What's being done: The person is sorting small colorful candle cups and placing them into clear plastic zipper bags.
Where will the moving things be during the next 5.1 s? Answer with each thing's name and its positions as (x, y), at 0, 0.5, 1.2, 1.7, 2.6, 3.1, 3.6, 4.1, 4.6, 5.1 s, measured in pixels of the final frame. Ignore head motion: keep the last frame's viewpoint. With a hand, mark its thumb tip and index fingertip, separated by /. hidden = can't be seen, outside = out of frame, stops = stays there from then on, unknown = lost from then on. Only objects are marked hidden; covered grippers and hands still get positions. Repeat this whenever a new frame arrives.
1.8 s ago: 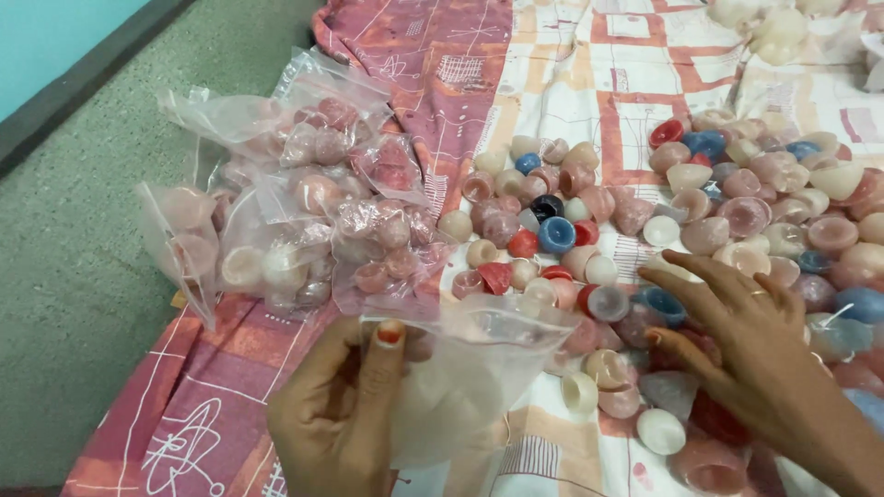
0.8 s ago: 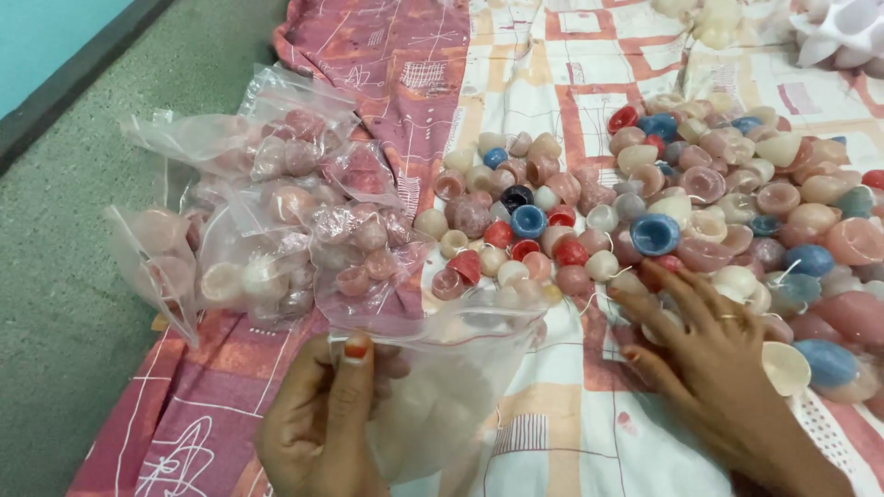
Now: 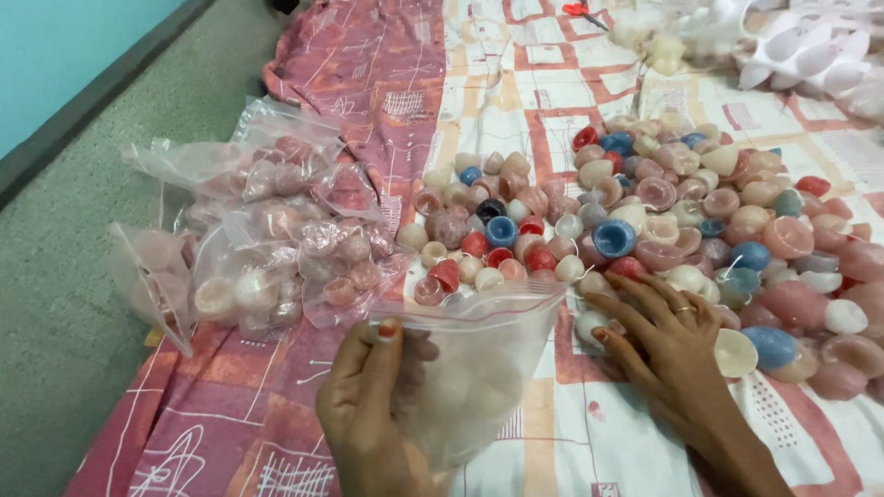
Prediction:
zipper bag of cream candle cups: (467, 373) (501, 346) (506, 331) (511, 333) (524, 329) (514, 315) (515, 320) (519, 312) (522, 321) (308, 167)
left hand: (384, 338)/(402, 338) (442, 280)/(458, 280) (498, 265)/(498, 260) (510, 273)/(506, 258) (508, 270)/(509, 268) (488, 247)/(490, 243) (496, 255)/(496, 258) (482, 249)/(484, 247) (489, 261)/(492, 265) (288, 225)/(241, 218)
right hand: (603, 345)/(597, 296) (587, 296)/(577, 287) (561, 271)/(556, 265) (544, 281)/(538, 266) (549, 283)/(552, 272) (568, 269)/(572, 271) (567, 267)/(571, 269) (570, 259)/(577, 269) (585, 244)/(578, 252) (590, 232)/(579, 245)

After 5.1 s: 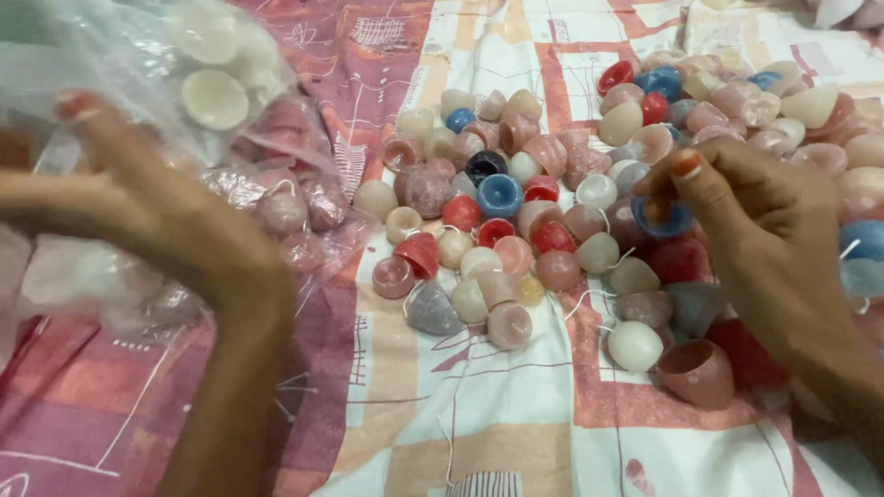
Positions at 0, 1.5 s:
zipper bag of cream candle cups: (200, 72) (238, 125)
left hand: (120, 148)/(36, 136) (424, 227)/(403, 195)
right hand: (673, 167)/(641, 195) (455, 109)/(448, 105)

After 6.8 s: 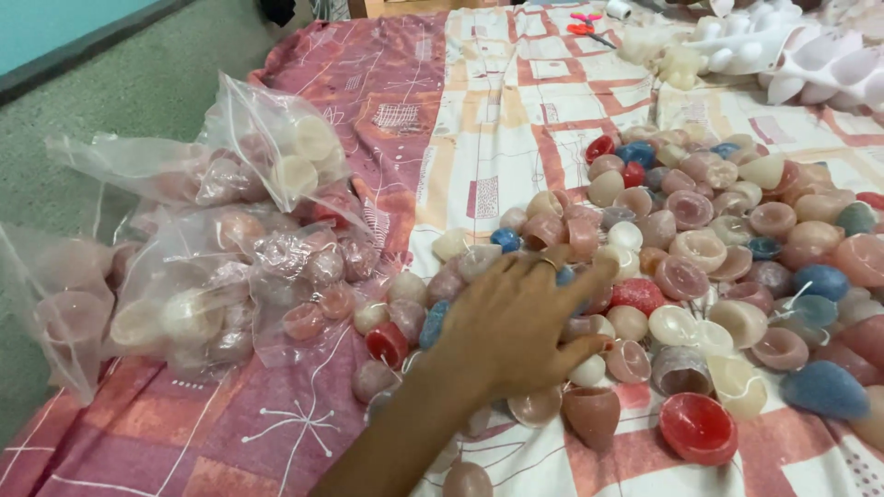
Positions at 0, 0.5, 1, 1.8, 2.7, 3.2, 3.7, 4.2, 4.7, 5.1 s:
clear zipper bag for red cups: hidden hidden hidden (457, 149) (506, 229) (514, 229) (505, 205) (468, 205) (522, 258) (511, 270)
blue candle cup: (435, 324) (458, 317) (458, 317) (458, 317) hidden hidden hidden hidden hidden hidden
left hand: (605, 340)/(607, 265) (623, 327)/(623, 268) (586, 261)/(586, 234) (419, 197)/(368, 174) (564, 284)/(547, 269) (546, 255)/(539, 251) (532, 234)/(525, 233) (626, 319)/(590, 238) (568, 414)/(619, 250) (560, 364)/(611, 232)

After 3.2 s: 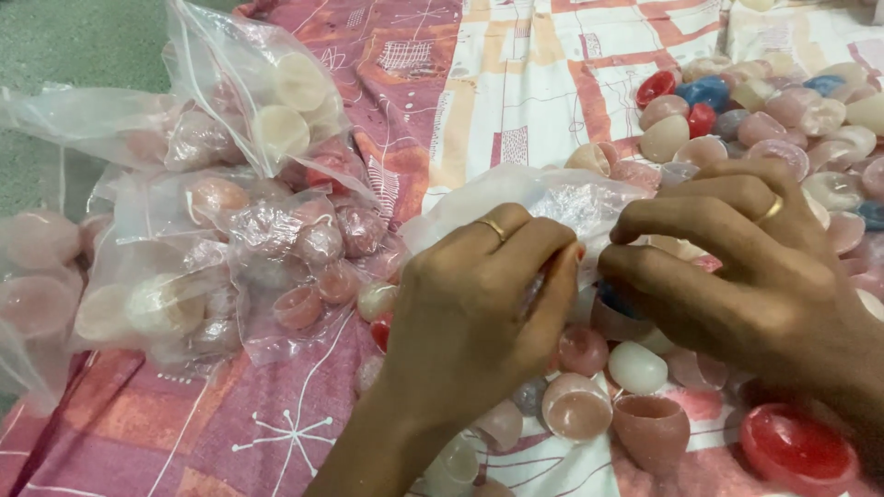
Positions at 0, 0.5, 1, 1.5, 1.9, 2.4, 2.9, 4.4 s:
clear zipper bag for red cups: (525, 214) (512, 184) (464, 183) (534, 248) (521, 264) (515, 269) (516, 268) (502, 280)
left hand: (569, 253)/(559, 246) (551, 225)/(541, 226) (688, 350)/(638, 235) (596, 451)/(674, 246) (585, 387)/(668, 224) (593, 400)/(654, 235) (575, 393)/(651, 251) (571, 377)/(564, 175)
right hand: (615, 289)/(615, 259) (588, 304)/(571, 277) (581, 306)/(587, 285) (593, 326)/(577, 312) (596, 362)/(572, 342) (604, 381)/(564, 351) (604, 374)/(573, 348) (640, 270)/(577, 254)

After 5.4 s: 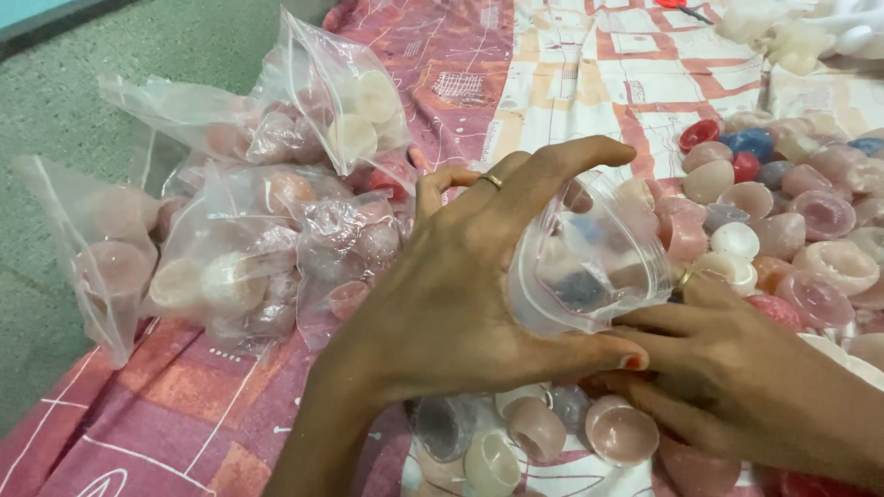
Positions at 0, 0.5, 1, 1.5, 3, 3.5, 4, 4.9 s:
clear zipper bag for red cups: (580, 262) (565, 242) (606, 271) (470, 156) (604, 256) (601, 252) (611, 254) (419, 189)
large red candle cup: (839, 477) (839, 477) (839, 477) (839, 477) (839, 477) (838, 453) hidden (429, 275)
small red candle cup: hidden (589, 335) (636, 253) (482, 241) (556, 281) (551, 282) hidden hidden
blue candle cup: hidden hidden hidden (539, 317) hidden hidden hidden (595, 307)
large blue candle cup: (682, 308) (682, 308) (682, 308) (682, 308) (682, 308) (682, 308) (682, 308) (739, 315)
left hand: (630, 378)/(614, 153) (609, 360)/(591, 131) (643, 369)/(644, 162) (504, 179)/(424, 0) (643, 330)/(613, 155) (644, 329)/(618, 152) (666, 340)/(629, 139) (393, 125)/(346, 4)
right hand: (621, 394)/(602, 364) (621, 377)/(604, 321) (699, 291)/(752, 240) (760, 248)/(739, 240) unknown

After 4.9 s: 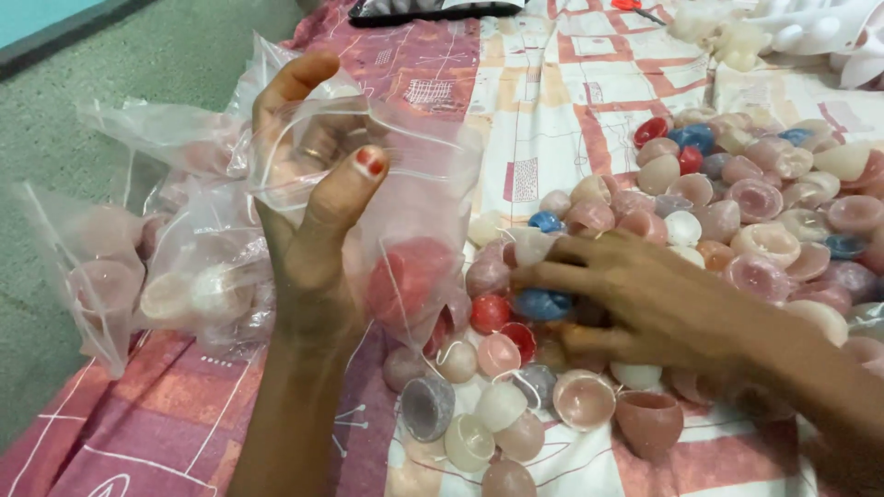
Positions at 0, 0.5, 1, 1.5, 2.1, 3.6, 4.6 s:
clear zipper bag for red cups: (394, 214) (402, 217) (384, 217) (325, 197) (448, 240) (491, 278) (611, 292)
large red candle cup: (407, 283) (408, 291) (400, 288) (358, 275) (419, 322) hidden (561, 361)
small red candle cup: (517, 341) (517, 341) (533, 329) (579, 296) (601, 307) (530, 338) (520, 422)
black candle cup: hidden (692, 265) (681, 288) stops
blue candle cup: (543, 301) (616, 256) (602, 272) (589, 288) hidden hidden hidden
large blue candle cup: (658, 300) (687, 301) (676, 326) (663, 355) stops
left hand: (370, 168)/(327, 70) (400, 183)/(350, 74) (387, 180)/(326, 69) (306, 158)/(239, 78) (417, 193)/(424, 121) (443, 187)/(450, 98) (557, 236)/(589, 234)
right hand: (540, 339)/(503, 279) (534, 338)/(503, 295) (562, 351)/(547, 325) (405, 357)/(392, 330) (641, 329)/(563, 293) (505, 169)/(489, 192) (607, 237)/(622, 154)

